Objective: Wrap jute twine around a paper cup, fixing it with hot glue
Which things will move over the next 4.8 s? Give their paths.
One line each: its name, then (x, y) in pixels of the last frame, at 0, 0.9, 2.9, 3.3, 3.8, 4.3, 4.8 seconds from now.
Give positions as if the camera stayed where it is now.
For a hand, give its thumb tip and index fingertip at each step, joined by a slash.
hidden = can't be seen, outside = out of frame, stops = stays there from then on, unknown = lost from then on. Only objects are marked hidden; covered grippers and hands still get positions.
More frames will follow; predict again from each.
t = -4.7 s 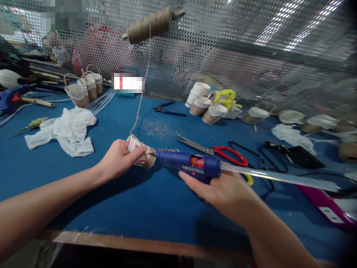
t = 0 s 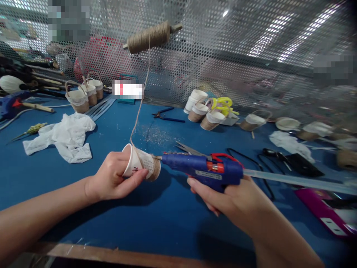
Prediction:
blue hot glue gun: (208, 170) (209, 171) (207, 174) (207, 170) (209, 172) (203, 178) (195, 183)
left hand: (144, 169)/(133, 184) (143, 169)/(128, 185) (144, 166)/(131, 180) (144, 170)/(130, 184) (143, 167)/(130, 181) (144, 157)/(139, 173) (144, 155)/(143, 168)
right hand: (188, 178)/(198, 189) (187, 182)/(205, 201) (187, 186)/(208, 207) (190, 186)/(199, 199) (187, 184)/(209, 207) (196, 197)/(182, 196) (197, 197)/(182, 195)

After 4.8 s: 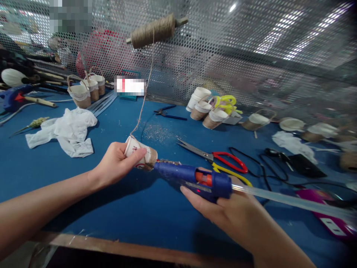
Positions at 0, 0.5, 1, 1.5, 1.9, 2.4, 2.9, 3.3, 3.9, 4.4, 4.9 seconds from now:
paper cup partly wrapped in twine: (142, 153) (142, 155) (144, 157) (146, 161) (147, 164) (146, 164) (147, 171) (145, 166) (148, 173) stops
blue hot glue gun: (197, 179) (202, 177) (209, 173) (207, 158) (205, 148) (192, 128) (196, 135) stops
jute twine strand: (146, 94) (146, 94) (146, 94) (146, 94) (146, 94) (146, 94) (142, 95) (164, 102) (158, 109) (153, 110) (150, 108)
left hand: (146, 151)/(145, 164) (146, 153)/(144, 166) (146, 158)/(138, 173) (147, 166)/(132, 181) (146, 170)/(134, 185) (146, 170)/(137, 182) (149, 178)/(137, 190) (154, 157)/(152, 167) (155, 169)/(152, 180) (149, 176)/(141, 193) (146, 181)/(137, 198)
right hand: (199, 193)/(183, 192) (206, 188)/(185, 188) (195, 187)/(187, 188) unknown

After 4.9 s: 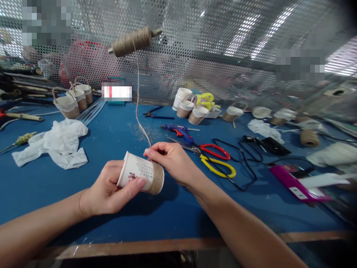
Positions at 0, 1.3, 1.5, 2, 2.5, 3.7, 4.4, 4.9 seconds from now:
paper cup partly wrapped in twine: (142, 174) (135, 153) (138, 152) (139, 159) (140, 166) (137, 166) (140, 160) (139, 159)
blue hot glue gun: (182, 132) (182, 132) (182, 132) (182, 132) (182, 132) (182, 132) (181, 131) (193, 119)
jute twine strand: (137, 113) (132, 104) stops
left hand: (141, 180)/(134, 198) (138, 157)/(142, 162) (140, 151)/(144, 154) (143, 163)/(146, 160) (146, 172)/(144, 174) (141, 162)/(141, 173) (140, 174)/(149, 166) (138, 165)/(144, 168)
right hand: (144, 151)/(145, 159) (151, 148)/(153, 152) (154, 152)/(159, 154) (158, 154)/(157, 153) (152, 146)/(147, 150) (174, 128)/(174, 130) (181, 133)/(182, 131) (183, 130)/(183, 132)

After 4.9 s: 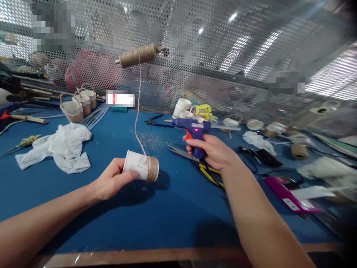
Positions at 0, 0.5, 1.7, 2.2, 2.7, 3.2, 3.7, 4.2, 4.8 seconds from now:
blue hot glue gun: (194, 130) (187, 159) (184, 168) (184, 170) (182, 166) (184, 172) (185, 169) (182, 164) (183, 164)
left hand: (141, 172)/(146, 175) (139, 162)/(140, 173) (139, 159)/(145, 171) (138, 158)/(144, 168) (139, 159)/(141, 173) (138, 159)/(144, 169) (138, 160)/(145, 171) (138, 162)/(138, 178) (138, 162)/(138, 176)
right hand: (183, 139)/(183, 140) (177, 172)/(184, 178) (178, 182)/(194, 199) (179, 183)/(195, 202) (176, 178)/(197, 200) (178, 184)/(193, 202) (178, 182)/(197, 201) (176, 174)/(196, 195) (175, 176)/(197, 194)

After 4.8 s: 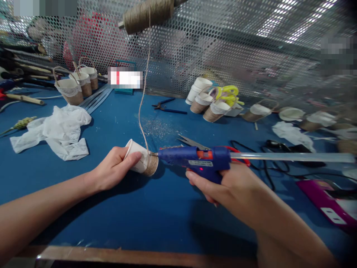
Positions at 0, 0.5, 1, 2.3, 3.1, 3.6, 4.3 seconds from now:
blue hot glue gun: (200, 160) (202, 165) (202, 170) (202, 159) (202, 163) (201, 169) (199, 121)
left hand: (141, 153)/(141, 168) (142, 152)/(144, 167) (142, 152)/(150, 164) (141, 155)/(140, 169) (141, 154)/(145, 168) (141, 151)/(148, 162) (145, 156)/(149, 170)
right hand: (187, 172)/(215, 198) (192, 179)/(213, 205) (191, 183)/(210, 206) (186, 172)/(200, 182) (187, 176)/(205, 191) (187, 182)/(199, 191) (196, 123)/(195, 129)

